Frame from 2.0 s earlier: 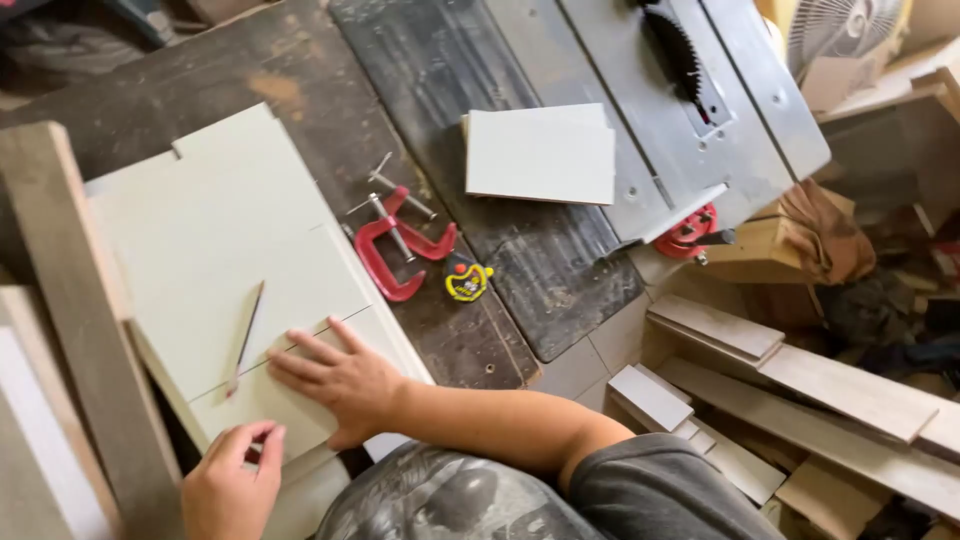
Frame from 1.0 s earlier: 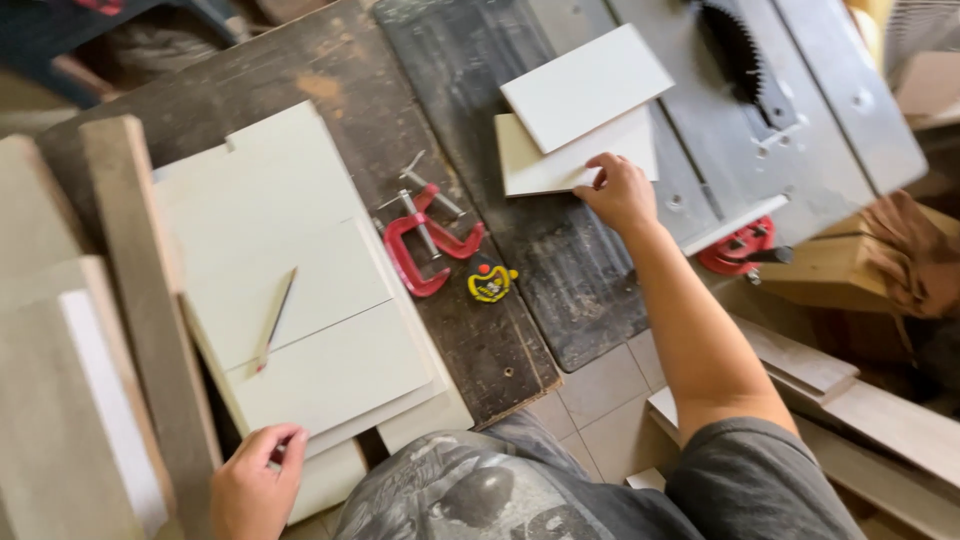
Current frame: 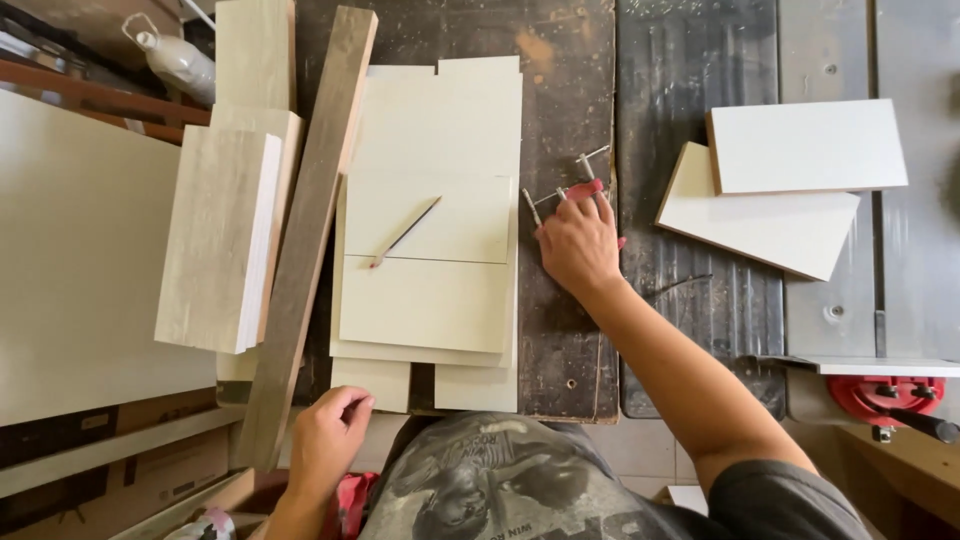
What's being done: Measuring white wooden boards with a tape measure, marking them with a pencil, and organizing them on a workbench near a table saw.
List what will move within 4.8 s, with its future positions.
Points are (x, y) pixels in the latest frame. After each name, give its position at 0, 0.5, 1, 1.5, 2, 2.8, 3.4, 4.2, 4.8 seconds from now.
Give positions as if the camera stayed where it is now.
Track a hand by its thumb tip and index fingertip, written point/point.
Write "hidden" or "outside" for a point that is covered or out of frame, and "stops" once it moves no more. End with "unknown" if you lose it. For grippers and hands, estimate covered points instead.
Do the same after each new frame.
white marking pen: (533, 210) (526, 212) (483, 294) (329, 320) (394, 283) (463, 270) (464, 269) (463, 270) (435, 239)
left hand: (369, 402)/(369, 399) (374, 383)/(372, 384) (418, 375)/(414, 335) (341, 324)/(342, 318) (403, 282)/(408, 279) (467, 271)/(474, 270) (467, 270)/(476, 271) (465, 271)/(473, 274) (448, 256)/(457, 258)
right hand: (538, 229)/(554, 235) (527, 235)/(546, 229) (485, 294)/(483, 292) (396, 375)/(422, 272) (411, 363)/(422, 271) (409, 356)/(431, 285) (410, 357)/(430, 287) (408, 358)/(431, 287) (406, 361)/(422, 276)

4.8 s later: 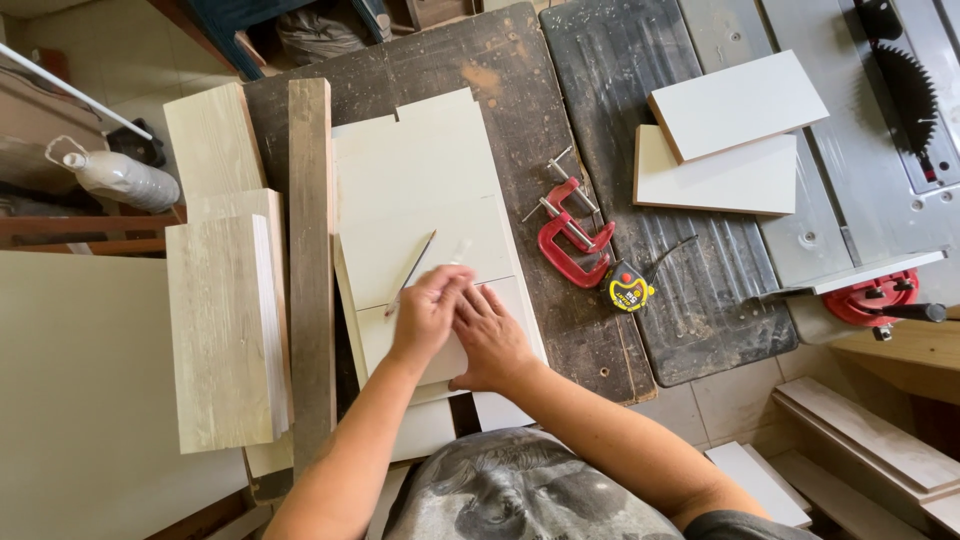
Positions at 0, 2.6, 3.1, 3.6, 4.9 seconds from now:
yellow and black tape measure: (629, 288) (629, 288) (629, 288) (629, 288) (640, 415)
dark pencil with eraser: (413, 270) (382, 369) (367, 375) hidden hidden
white marking pen: (451, 266) (339, 371) (327, 383) (345, 377) hidden
left hand: (469, 277)/(477, 277) (369, 394)/(365, 394) (356, 408)/(352, 406) (362, 404)/(364, 401) (637, 439)/(614, 418)
right hand: (450, 393)/(442, 306) (119, 195)/(214, 253) unknown

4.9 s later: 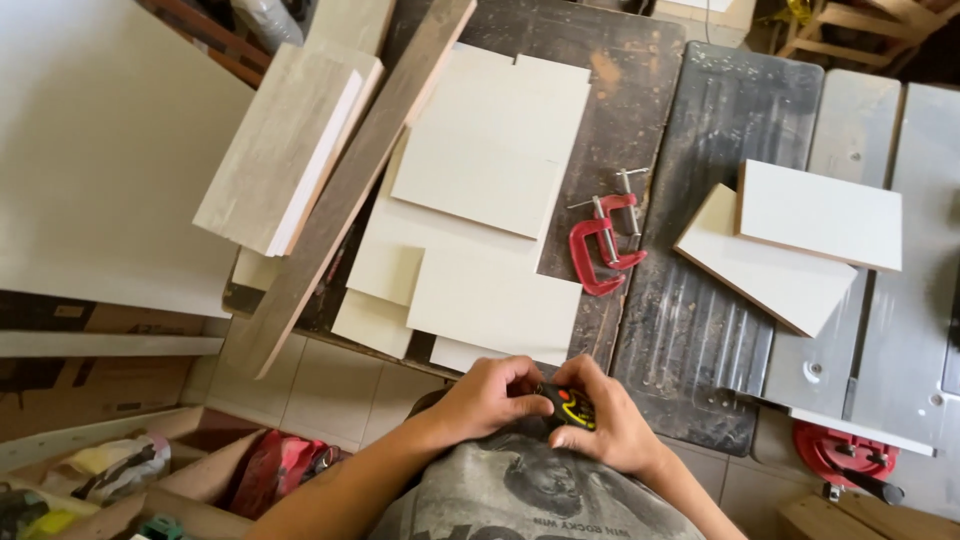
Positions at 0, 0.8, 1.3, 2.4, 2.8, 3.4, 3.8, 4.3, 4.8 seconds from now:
yellow and black tape measure: (567, 407) (536, 411) (581, 405) (594, 402) (586, 398) (582, 388) (586, 382) stops
left hand: (552, 410)/(544, 393) (228, 292)/(252, 295) (268, 281)/(316, 293) (352, 307)/(353, 317) (403, 317)/(398, 323) stops
right hand: (552, 442)/(560, 387) (553, 393)/(559, 421) (584, 402)/(582, 399) (578, 377)/(583, 392) (569, 375)/(575, 391) (565, 369)/(568, 384) (570, 367)/(571, 377) (567, 364)/(572, 377) (567, 360)/(569, 368)

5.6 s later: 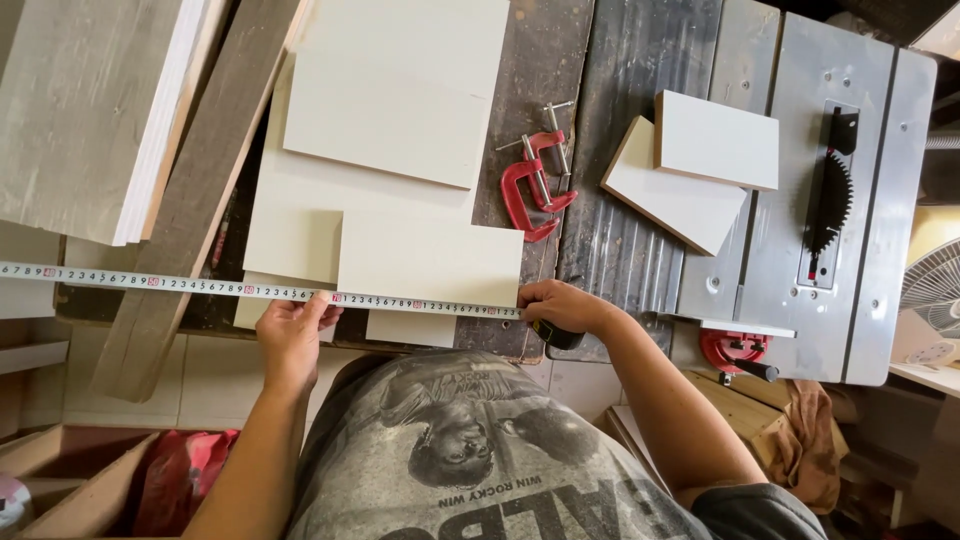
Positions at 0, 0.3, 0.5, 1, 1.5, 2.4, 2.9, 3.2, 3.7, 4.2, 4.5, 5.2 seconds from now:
yellow and black tape measure: (558, 330) (558, 330) (558, 330) (557, 301) (558, 277) (556, 260) (556, 255) (555, 255) (558, 249) (569, 252) stops
left hand: (326, 298)/(313, 300) (326, 297)/(315, 299) (326, 298)/(315, 299) (320, 260)/(309, 259) (322, 226)/(311, 224) (331, 221)/(326, 230) (327, 219)/(325, 228) (327, 220)/(324, 225) (329, 223)/(323, 229) (332, 229)/(323, 228) (333, 229)/(323, 227) (338, 225)/(332, 228)
right hand: (524, 319)/(524, 324) (524, 319)/(523, 324) (524, 320)/(524, 323) (521, 287)/(521, 291) (523, 264)/(526, 270) (527, 253)/(529, 263) (528, 248)/(532, 259) (527, 246)/(531, 260) (526, 247)/(527, 253) (531, 243)/(530, 249) stops

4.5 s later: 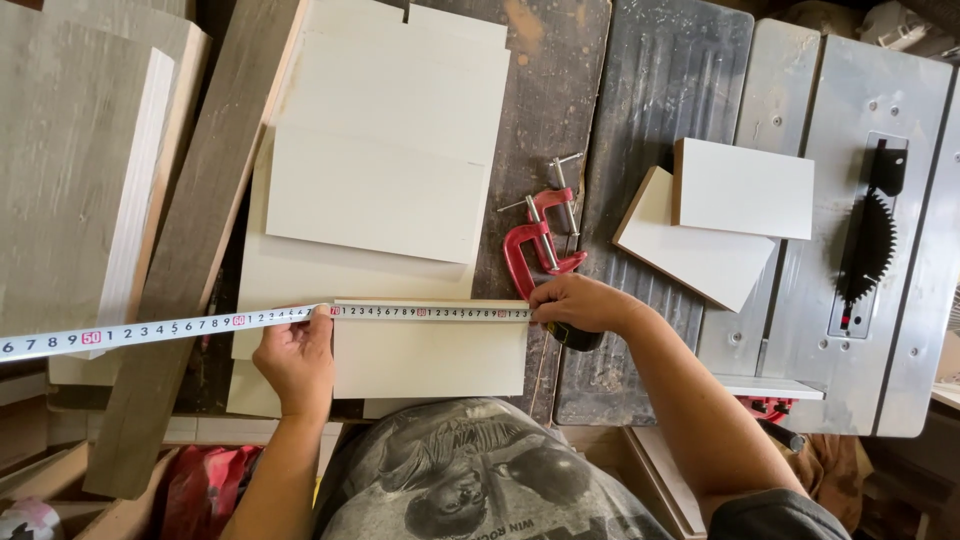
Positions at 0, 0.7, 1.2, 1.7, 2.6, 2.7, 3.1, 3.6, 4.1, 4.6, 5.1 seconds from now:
yellow and black tape measure: (576, 332) (575, 334) (582, 382) (530, 455) (457, 495) (455, 493) (445, 492) (400, 474) (373, 494) (319, 510) (332, 482)
small white rectangular board: (430, 349) (430, 349) (430, 349) (430, 349) (535, 381) (562, 377) stops
small white board with brown edge: (746, 189) (746, 189) (746, 189) (746, 189) (746, 189) (746, 189) (746, 189) (746, 189) (720, 198) (445, 337) (431, 350)
left hand: (323, 312)/(312, 310) (327, 313)/(321, 317) (328, 356)/(322, 361) (438, 501)/(437, 505) (397, 504)/(400, 491) (395, 502)/(393, 492) (388, 506)/(387, 488) (331, 499)/(331, 483) (300, 532)/(311, 511) outside/(252, 524) (266, 484)/(275, 468)
right hand: (537, 322)/(532, 327) (534, 318)/(532, 325) (543, 370)/(537, 374) (511, 440)/(493, 417) (607, 394)/(598, 378) (631, 394)/(622, 377) (619, 383)/(630, 380) (695, 261)/(742, 188) (686, 238)/(715, 156) (403, 403)/(388, 293) (312, 518)/(293, 444)

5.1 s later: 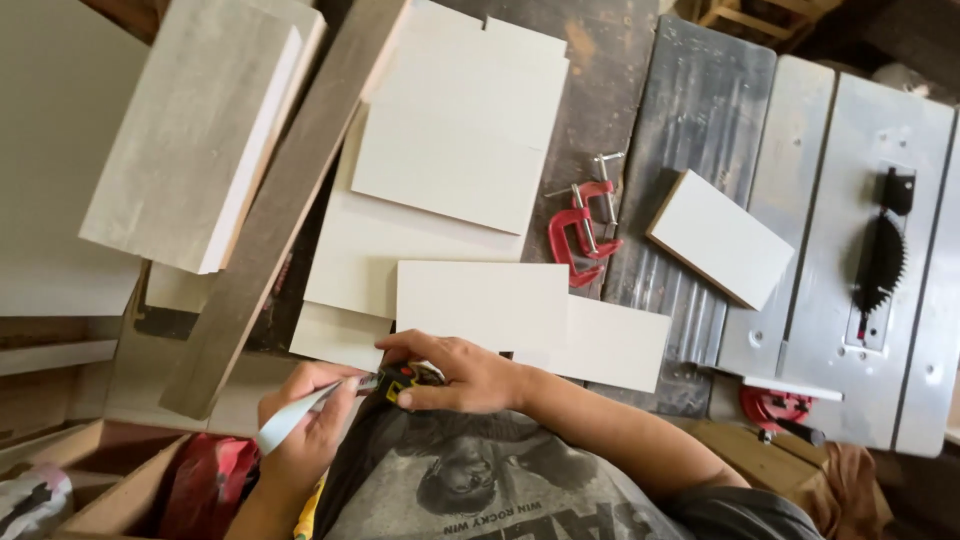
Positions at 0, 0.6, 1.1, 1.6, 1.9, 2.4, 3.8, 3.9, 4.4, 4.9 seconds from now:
yellow and black tape measure: (408, 384) (524, 380) (633, 331) (620, 295) (613, 288) (620, 285) stops
left hand: (351, 380)/(355, 373) (406, 345)/(397, 352) (378, 301)/(367, 307) (380, 275)/(372, 279) stops
right hand: (399, 399)/(377, 348) (498, 373)/(488, 365) (593, 317)/(587, 316) (575, 283)/(572, 290) (574, 281)/(569, 291) (575, 276)/(578, 292) (580, 279)/(566, 277) stops

